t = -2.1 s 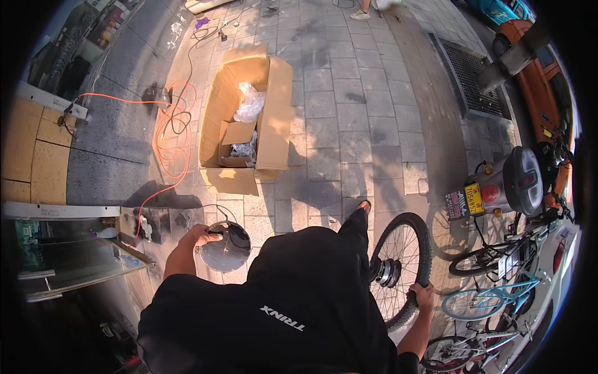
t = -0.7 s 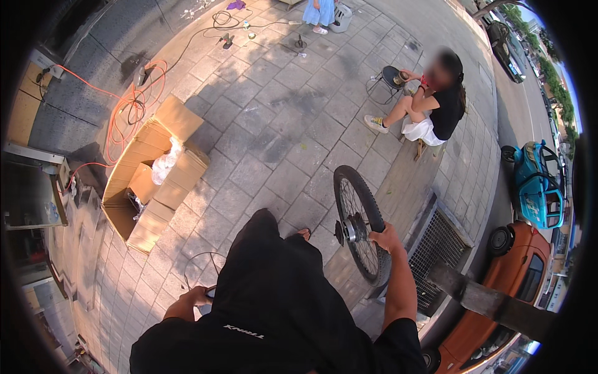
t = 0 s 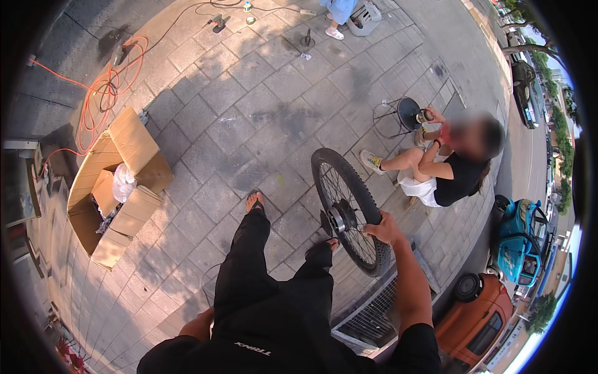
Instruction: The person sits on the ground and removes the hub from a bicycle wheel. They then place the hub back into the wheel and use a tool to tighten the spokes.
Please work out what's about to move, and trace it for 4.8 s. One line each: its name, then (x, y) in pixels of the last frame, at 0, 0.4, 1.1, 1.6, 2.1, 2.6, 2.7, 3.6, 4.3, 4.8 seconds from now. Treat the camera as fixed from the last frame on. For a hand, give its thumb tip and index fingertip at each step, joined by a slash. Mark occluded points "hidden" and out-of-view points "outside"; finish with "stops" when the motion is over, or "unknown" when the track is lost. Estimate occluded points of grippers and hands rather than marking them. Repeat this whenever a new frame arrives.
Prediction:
bicycle wheel with black knobby tire: (349, 212) (339, 185) (343, 196) (337, 202) (344, 201) (346, 205) (347, 205) (343, 201) (353, 198) (351, 199)
round stool with wire legs: (212, 288) (236, 277) (271, 257) (275, 255) (280, 251) stops
silver hub motor core with axle and cable: (335, 220) (326, 191) (327, 195) (322, 203) (329, 200) (327, 184) (327, 185) (320, 179) (332, 183) (329, 184)
dark round hub cover plate: (326, 223) (319, 195) (319, 198) (313, 206) (319, 203) (325, 207) (325, 207) (322, 202) (327, 197) (326, 198)
left hand: (226, 313)/(225, 307) (249, 288)/(246, 285) (218, 237)/(218, 235) (292, 181)/(290, 172) (303, 196)/(298, 190) (312, 193)/(306, 189) (312, 192)/(308, 190) (305, 186)/(300, 184) (317, 190)/(310, 189) (314, 190)/(308, 188)
right hand: (365, 228)/(369, 222) (355, 192)/(357, 188) (362, 167)/(375, 160) (353, 176)/(366, 171) (367, 177)/(383, 170) (366, 185)/(377, 177) (368, 185)/(379, 177) (358, 212)/(376, 197) (380, 212)/(388, 203) (376, 213)/(385, 203)

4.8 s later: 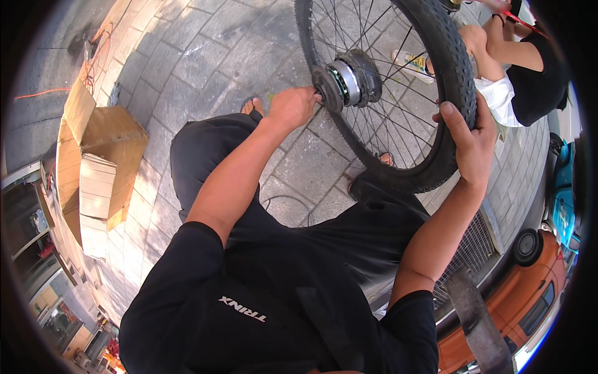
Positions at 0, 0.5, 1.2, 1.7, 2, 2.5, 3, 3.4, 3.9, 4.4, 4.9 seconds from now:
bicycle wheel with black knobby tire: (380, 82) (382, 82) (382, 81) (381, 81) (383, 82) (382, 82) (383, 83) (386, 82) (395, 82) (403, 87) (407, 91)
silver hub motor core with axle and cable: (343, 83) (341, 83) (342, 83) (341, 83) (340, 82) (338, 81) (338, 82) (334, 82) (332, 82) (335, 79) (328, 78)
dark round hub cover plate: (327, 89) (330, 89) (332, 88) (331, 89) (337, 89) (339, 91) (339, 92) (342, 91) (318, 89) (316, 99) (310, 98)
left hand: (318, 97)/(310, 99) (316, 97)/(307, 98) (316, 97)/(309, 97) (316, 97)/(308, 98) (314, 96)/(309, 95) (313, 95)/(306, 96) (313, 95)/(306, 96) (311, 96)/(305, 93) (344, 88)/(307, 60) (344, 102)/(321, 59) (334, 95)/(330, 72)
right hand: (444, 104)/(453, 87) (441, 106)/(453, 86) (441, 106)/(454, 86) (442, 106)/(453, 86) (439, 106)/(452, 87) (437, 105)/(452, 85) (437, 105)/(452, 86) (434, 103)/(452, 83) (428, 104)/(443, 77) (432, 104)/(444, 79) (427, 101)/(436, 76)

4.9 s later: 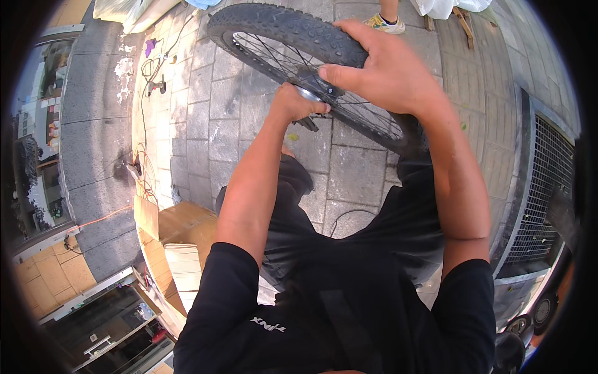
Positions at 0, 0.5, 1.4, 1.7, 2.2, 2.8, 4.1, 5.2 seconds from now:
bicycle wheel with black knobby tire: (318, 77) (318, 78) (288, 128) (287, 126) (288, 122) (283, 118) (274, 120) (282, 119)
silver hub motor core with axle and cable: (310, 97) (303, 110) (291, 134) (292, 132) (293, 129) stops
left hand: (323, 108)/(309, 91) (319, 114)/(307, 92) (307, 144)/(287, 116) (311, 145)/(299, 117) (309, 139)/(296, 112) (311, 140)/(296, 108) (307, 140)/(301, 112) (311, 141)/(300, 114)
right hand: (331, 70)/(339, 37) (316, 94)/(327, 62) (275, 211)/(273, 161) (273, 209)/(272, 159) (277, 199)/(280, 142) stops

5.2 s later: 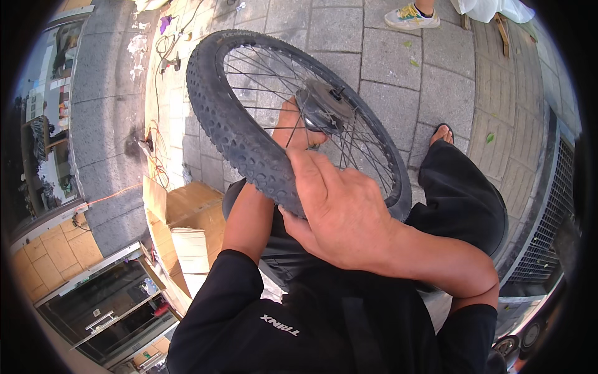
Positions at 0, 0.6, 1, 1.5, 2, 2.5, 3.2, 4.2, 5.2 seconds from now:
bicycle wheel with black knobby tire: (299, 123) (293, 123) (295, 124) (297, 125) (299, 124) (299, 123) (299, 122) (299, 92) (300, 87)
silver hub motor core with axle and cable: (312, 119) (312, 115) (312, 116) (312, 115) (313, 114) (313, 114) (313, 114) (326, 107) (347, 106)
dark round hub cover plate: hidden hidden hidden hidden hidden hidden hidden (324, 125) (319, 141)
left hand: (330, 138)/(320, 106) (332, 136)/(317, 92) (329, 135)/(316, 97) (325, 134)/(315, 98) (329, 132)/(319, 97) (329, 132)/(320, 97) (329, 134)/(318, 100) (338, 112)/(321, 95) (352, 112)/(321, 105)
right hand: (292, 214)/(297, 149) (295, 209)/(300, 141) (295, 210)/(298, 143) (294, 210)/(298, 144) (295, 209)/(303, 145) (295, 209)/(302, 143) (295, 209)/(301, 143) (373, 129)/(366, 54) (407, 60)/(377, 2)

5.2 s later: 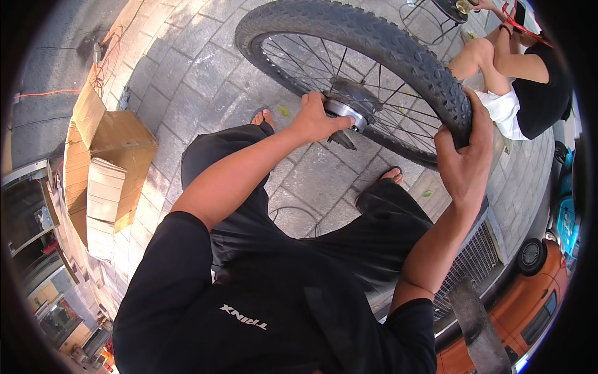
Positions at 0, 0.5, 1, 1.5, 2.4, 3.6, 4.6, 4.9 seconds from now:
bicycle wheel with black knobby tire: (355, 86) (355, 85) (358, 87) (364, 81) (358, 72) (323, 78) (332, 69) (346, 66)
silver hub motor core with axle and cable: (346, 115) (350, 118) (355, 124) (356, 121) (352, 110) (317, 107) (341, 106) (340, 101)
dark round hub cover plate: (341, 138) (350, 139) (354, 142) (357, 139) (350, 128) (338, 175) (341, 169) (341, 169)
left hand: (352, 123)/(319, 100) (350, 122)/(327, 113) (344, 121)/(321, 123) (332, 122)/(317, 112) (389, 29)/(357, 8) (389, 23)/(346, 14) (378, 7)/outside outside
right hand: (451, 130)/(464, 88) (461, 123)/(472, 87) (462, 121)/(470, 82) (462, 114)/(471, 75) (425, 130)/(437, 114) (352, 178)/(348, 174) (349, 125)/(333, 126) (341, 120)/(330, 125)

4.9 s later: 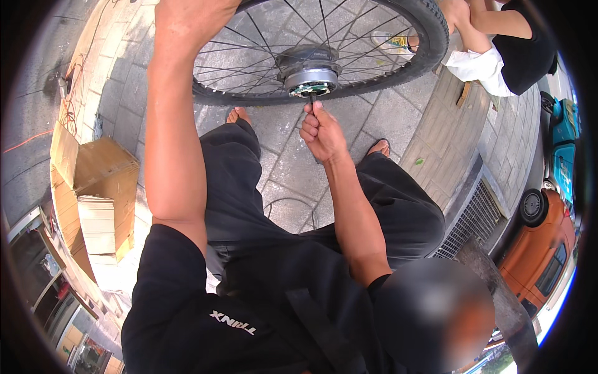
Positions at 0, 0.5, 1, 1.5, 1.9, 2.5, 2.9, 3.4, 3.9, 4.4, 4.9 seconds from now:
bicycle wheel with black knobby tire: (309, 45) (308, 46) (285, 42) (268, 39) (274, 43) (274, 47) (284, 53) (277, 52) (280, 52) (279, 52) (274, 58)
silver hub motor core with axle and cable: (311, 83) (321, 110) (340, 122) (351, 112) (354, 119) stops
right hand: (317, 102)/(306, 110) (320, 129)/(312, 137) (337, 126)/(332, 134) (348, 119)/(345, 127) (354, 136)/(356, 139) (353, 140)/(356, 145) (391, 131)/(397, 128) (405, 124)/(413, 123) (412, 124)/(420, 124) (418, 127)/(426, 127) (418, 128)/(425, 127)

